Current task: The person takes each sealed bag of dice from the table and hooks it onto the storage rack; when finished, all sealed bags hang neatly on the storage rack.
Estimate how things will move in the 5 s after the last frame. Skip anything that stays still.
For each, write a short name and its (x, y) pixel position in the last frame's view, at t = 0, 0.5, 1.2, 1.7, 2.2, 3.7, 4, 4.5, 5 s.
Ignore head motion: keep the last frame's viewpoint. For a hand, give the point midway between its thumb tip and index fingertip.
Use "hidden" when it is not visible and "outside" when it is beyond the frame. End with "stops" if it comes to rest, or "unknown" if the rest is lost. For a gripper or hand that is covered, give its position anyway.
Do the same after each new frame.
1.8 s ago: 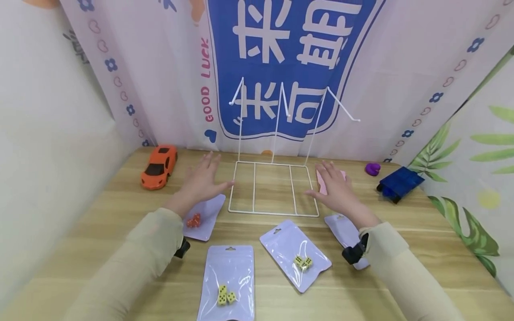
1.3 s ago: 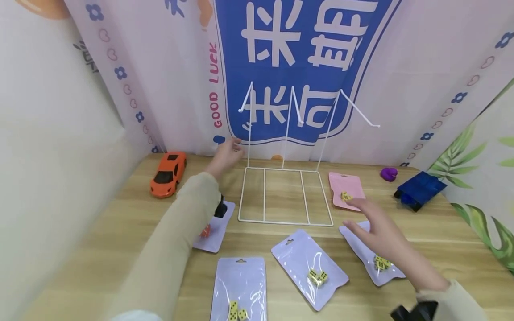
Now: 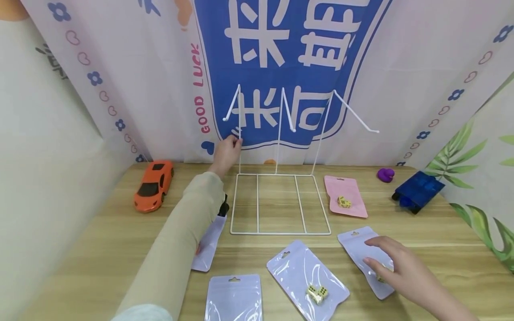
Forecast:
purple bag of yellow dice: (369, 260) (371, 260) (379, 212) (382, 165) (357, 149) (339, 116) stops
pink bag of yellow dice: (345, 196) (345, 196) (345, 196) (345, 196) (345, 196) (345, 196) (343, 195) (344, 198) (360, 189)
right hand: (356, 250) (368, 252) (379, 208) (378, 160) (357, 147) (342, 182) (337, 194) (344, 193) (363, 191)

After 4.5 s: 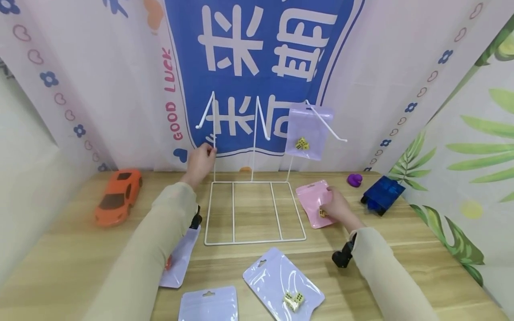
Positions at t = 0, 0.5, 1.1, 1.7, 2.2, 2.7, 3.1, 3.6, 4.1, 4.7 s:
pink bag of yellow dice: (317, 203) (333, 195) (357, 170) (339, 168) (340, 172) (322, 146) (316, 138) (313, 134) stops
right hand: (318, 198) (335, 196) (347, 166) (335, 163) (335, 166) (321, 150) (318, 145) (315, 147) (301, 219) (272, 272)

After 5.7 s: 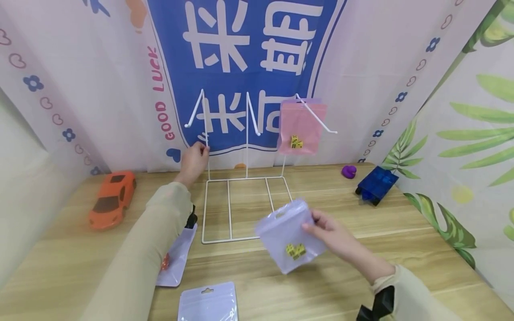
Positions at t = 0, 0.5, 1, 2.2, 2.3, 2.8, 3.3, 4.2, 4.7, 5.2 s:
purple bag of yellow dice: (291, 236) (335, 166) (327, 162) (306, 134) stops
purple bag of red dice: (176, 257) (176, 257) (176, 257) (176, 257) (176, 257) (176, 257) (176, 257) (176, 257) (176, 257) (156, 265)
left hand: (201, 150) (201, 151) (200, 151) (201, 151) (201, 151) (201, 151) (200, 151) (170, 197) (163, 235) (163, 240)
right hand: (295, 220) (341, 153) (329, 149) (312, 130) (311, 130) (315, 138) (290, 193) (283, 206) stops

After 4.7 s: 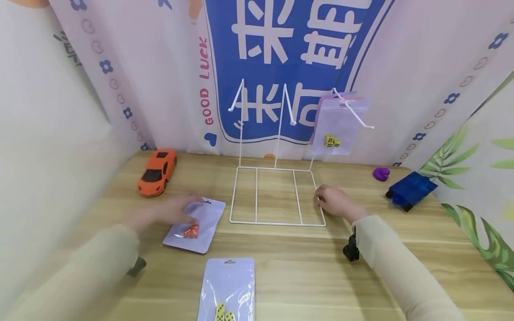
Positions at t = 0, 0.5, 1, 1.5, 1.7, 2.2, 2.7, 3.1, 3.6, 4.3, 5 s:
purple bag of red dice: (196, 225) (196, 229) (193, 240) (202, 242) (202, 232) (263, 188) (292, 155) (291, 134) (289, 120) (291, 112) (292, 108)
left hand: (196, 211) (197, 214) (193, 214) (187, 220) (193, 207) (255, 154) (278, 125) (277, 112) (274, 100) (268, 102) (235, 232)

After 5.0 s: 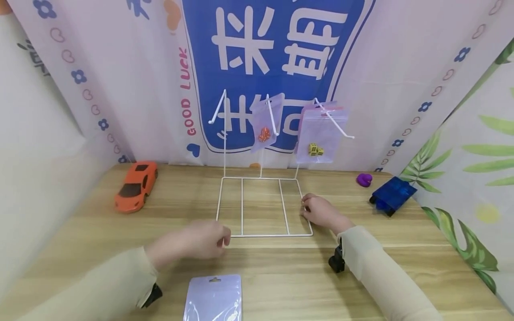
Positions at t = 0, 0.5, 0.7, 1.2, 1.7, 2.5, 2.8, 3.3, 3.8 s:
purple bag of yellow dice: (214, 301) (214, 301) (213, 303) (216, 303) (233, 272) (276, 159) (272, 160) (271, 144) (269, 134)
left hand: (219, 246) (202, 285) (200, 291) (203, 290) (225, 245) (266, 139) (261, 138) (258, 126) (257, 115)

